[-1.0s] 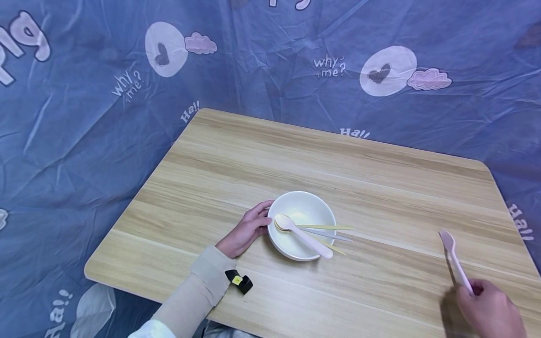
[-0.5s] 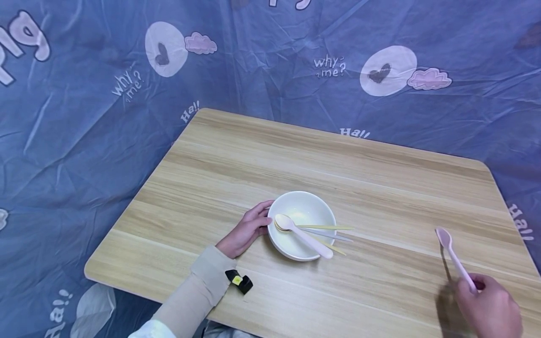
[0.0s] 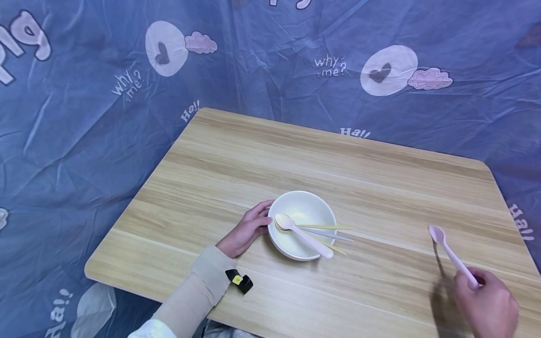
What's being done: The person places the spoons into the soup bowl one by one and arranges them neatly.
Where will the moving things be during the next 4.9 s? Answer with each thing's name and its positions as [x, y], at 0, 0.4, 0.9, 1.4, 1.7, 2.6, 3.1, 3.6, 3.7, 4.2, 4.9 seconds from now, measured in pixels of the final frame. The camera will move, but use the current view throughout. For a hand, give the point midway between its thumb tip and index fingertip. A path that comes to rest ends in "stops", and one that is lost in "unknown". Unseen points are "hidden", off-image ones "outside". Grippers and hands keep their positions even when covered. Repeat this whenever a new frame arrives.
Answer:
light purple plastic spoon: [453, 257] [450, 255] [436, 249] [425, 245] [418, 242] [398, 229] [377, 223] [347, 227] [342, 229] [326, 231] [318, 233]
right hand: [478, 275] [473, 272] [461, 266] [449, 260] [442, 255] [425, 243] [403, 237] [369, 240] [364, 241] [349, 242] [339, 244]

